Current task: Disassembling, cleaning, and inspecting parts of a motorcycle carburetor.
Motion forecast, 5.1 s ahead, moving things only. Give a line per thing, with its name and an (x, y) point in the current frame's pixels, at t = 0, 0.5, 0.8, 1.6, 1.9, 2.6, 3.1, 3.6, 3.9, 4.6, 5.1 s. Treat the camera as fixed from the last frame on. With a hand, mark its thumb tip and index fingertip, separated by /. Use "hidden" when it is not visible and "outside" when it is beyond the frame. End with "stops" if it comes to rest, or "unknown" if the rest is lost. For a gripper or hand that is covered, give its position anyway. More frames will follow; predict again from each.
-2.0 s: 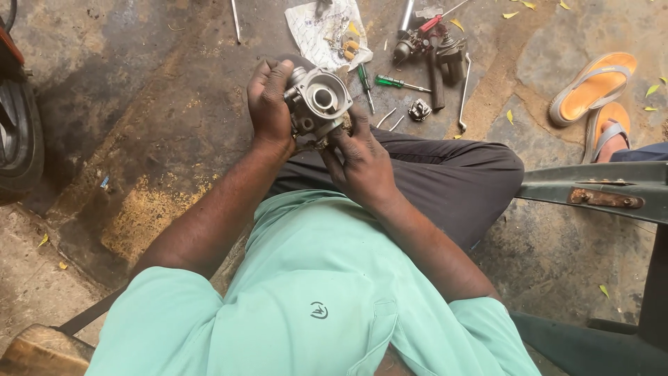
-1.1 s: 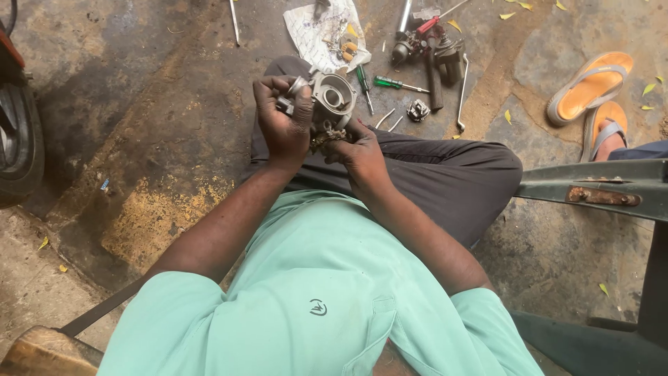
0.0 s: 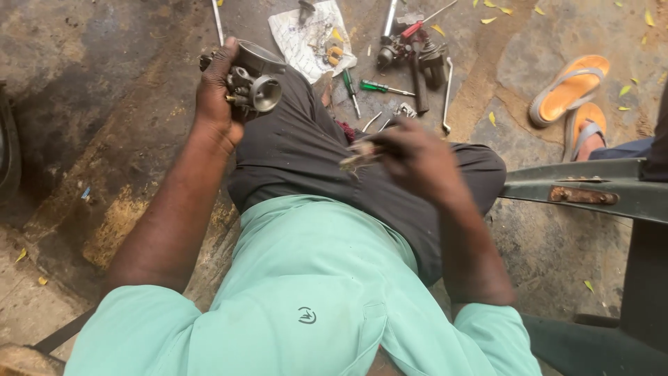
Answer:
silver metal carburetor body: (245, 79) (288, 120) (288, 126) (257, 116) (263, 105) (259, 95) (263, 104) (270, 98) (272, 94) (254, 193) (260, 209)
dirty beige cotton rag: (363, 154) (517, 247) (509, 227) (381, 80) (366, 51) (351, 40) (341, 32) (321, 7) outside (371, 117) (357, 137)
black round diaphragm slide piston: (306, 10) (306, 10) (306, 10) (306, 10) (306, 10) (306, 10) (301, 8) (297, 5) (307, 4) (358, 122) (344, 142)
left hand: (233, 48)/(252, 59) (306, 117)/(277, 106) (297, 126)/(267, 110) (270, 126)/(249, 115) (283, 132)/(259, 114) (281, 131)/(260, 113) (285, 137)/(262, 119) (290, 132)/(269, 116) (291, 129)/(269, 112) (269, 198)/(264, 171) (272, 202)/(269, 168)
right hand: (377, 154)/(372, 144) (477, 218)/(474, 199) (493, 228)/(478, 205) (376, 82)/(375, 81) (358, 41)/(357, 35) unknown

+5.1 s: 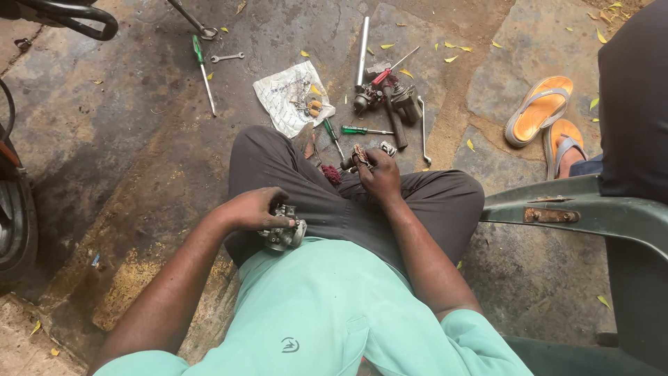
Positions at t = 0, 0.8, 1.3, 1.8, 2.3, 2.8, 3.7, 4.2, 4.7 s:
dirty beige cotton rag: (361, 158) (331, 173) (358, 179) (405, 172) (363, 183) (382, 176) hidden hidden (386, 183)
black round diaphragm slide piston: (350, 164) (335, 163) (334, 161) (312, 154) (337, 168) (342, 178) (335, 199) (332, 175) (331, 164)
left hand: (291, 225)/(284, 197) (333, 161)/(330, 161) (333, 164)/(328, 159) (312, 158)/(306, 157) (334, 177)/(327, 171) (336, 197)/(340, 152) (344, 216)/(347, 195) (344, 192)/(343, 171) (341, 182)/(336, 170)
right hand: (356, 158)/(355, 159) (330, 186)/(330, 178) (353, 174)/(356, 171) (409, 164)/(419, 155) (354, 175)/(356, 170) (363, 171)/(364, 165) (358, 198)/(350, 188) (360, 182)/(366, 173) (359, 185)/(365, 168)

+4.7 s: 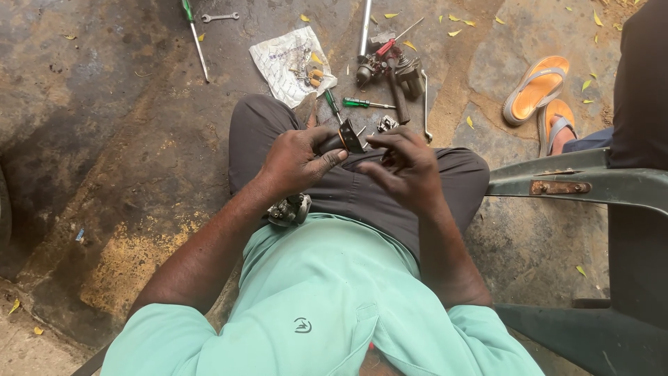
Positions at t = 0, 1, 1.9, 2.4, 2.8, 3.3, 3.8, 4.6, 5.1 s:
dirty beige cotton rag: (392, 160) hidden (355, 139) (408, 123) (349, 136) (342, 156) (351, 148) (541, 250) (567, 159)
black round diaphragm slide piston: (344, 139) (352, 159) (341, 137) (338, 136) (342, 137) (341, 138) (344, 139) (341, 146) (347, 168)
left hand: (344, 158)/(337, 145) (344, 166)/(348, 178) (343, 155)/(331, 143) (342, 152)/(330, 145) (344, 148)/(336, 149) (339, 148)/(338, 163) (336, 145)/(348, 157) (330, 152)/(342, 126) (339, 174)/(352, 159)
right hand: (365, 161)/(371, 143) (367, 180)/(367, 154) (379, 147)/(388, 105) (414, 105)/(422, 95) (362, 125)/(363, 113) (356, 147)/(358, 140) (358, 152)/(358, 137) (570, 242)/(554, 238) (426, 145)/(437, 132)

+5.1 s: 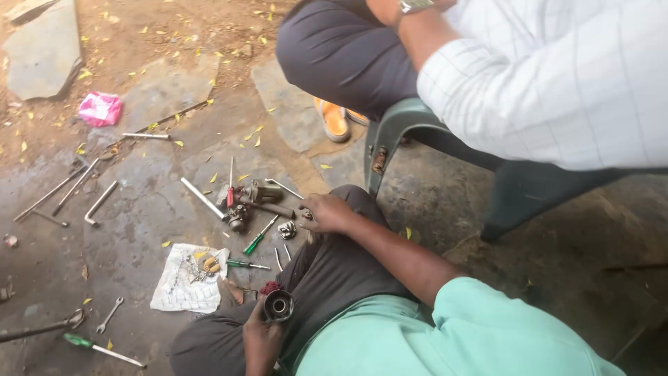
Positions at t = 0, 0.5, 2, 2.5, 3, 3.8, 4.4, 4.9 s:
dirty beige cotton rag: (306, 216) (325, 219) hidden (250, 211) (280, 224) (216, 298) (249, 310) (257, 307)
black round diaphragm slide piston: (278, 305) (268, 283) (246, 288) (247, 283) (248, 290) (270, 286) stops
short green-handled screwdriver: (259, 237) (259, 237) hidden (273, 237) (319, 206) (274, 255) (267, 236) (277, 215)
left hand: (278, 316)/(274, 295) (287, 285)/(281, 274) (260, 282)/(245, 278) (258, 278)/(247, 275) (259, 282)/(248, 280) (284, 290)/(269, 277) (288, 294)/(277, 282) (288, 301)/(280, 290)
right hand: (303, 232)/(301, 216) (323, 223)/(321, 209) unknown

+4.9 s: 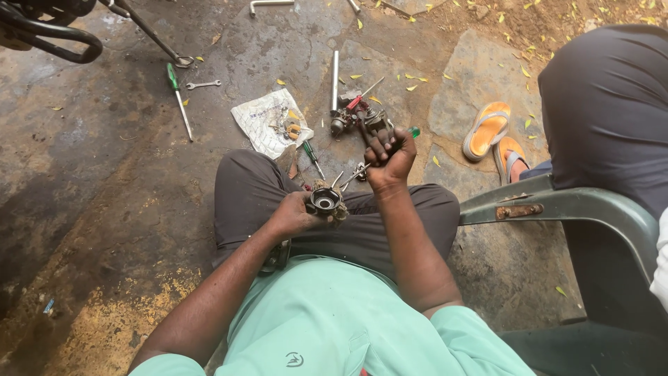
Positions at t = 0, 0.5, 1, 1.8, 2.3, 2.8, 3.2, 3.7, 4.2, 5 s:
dirty beige cotton rag: (333, 207) (321, 188) (328, 199) (327, 194) (318, 194) (306, 182) (307, 184) (330, 173) stops
black round diaphragm slide piston: (325, 202) (323, 203) (320, 200) (321, 198) (317, 197) (310, 192) (310, 195) (308, 188) (316, 182) (323, 186)
short green-handled screwdriver: (384, 155) (357, 162) (372, 156) (363, 156) (367, 179) (615, 227) (532, 200) (388, 175) (377, 181) (379, 180)
left hand: (330, 223)/(329, 209) (330, 221)/(328, 205) (328, 220)/(330, 207) (330, 219)/(324, 206) (324, 214)/(323, 202) (320, 206)/(316, 195) (322, 206)/(316, 191) (320, 201)/(317, 184) (329, 197)/(327, 181) (330, 195)/(325, 181)
right hand: (393, 130)/(394, 144) (358, 145)/(361, 160) (378, 134)/(380, 150) (362, 148)/(356, 159) (343, 187)/(341, 185) (631, 186)/(626, 159) (520, 160)/(525, 151) (377, 172)/(377, 172) (369, 178)/(374, 176) (370, 178)/(375, 176)

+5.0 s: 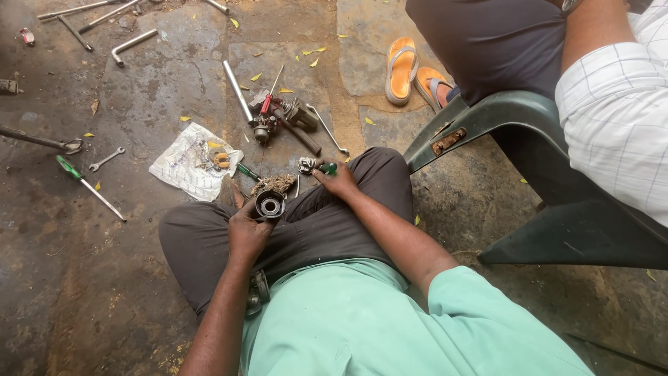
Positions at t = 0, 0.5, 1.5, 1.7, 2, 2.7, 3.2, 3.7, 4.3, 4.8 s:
short green-handled screwdriver: (323, 169) (323, 169) (320, 167) (320, 167) (321, 168) (322, 169) (321, 170) (346, 151) (555, 211) (475, 133)
right hand: (313, 172)/(317, 167) (313, 172)/(317, 168) (312, 171)/(316, 167) (312, 171)/(316, 167) (312, 172)/(316, 168) (312, 172)/(317, 168) (311, 172)/(315, 167) (341, 145)/(334, 145) (588, 211)/(550, 220) (472, 136)/(466, 119)

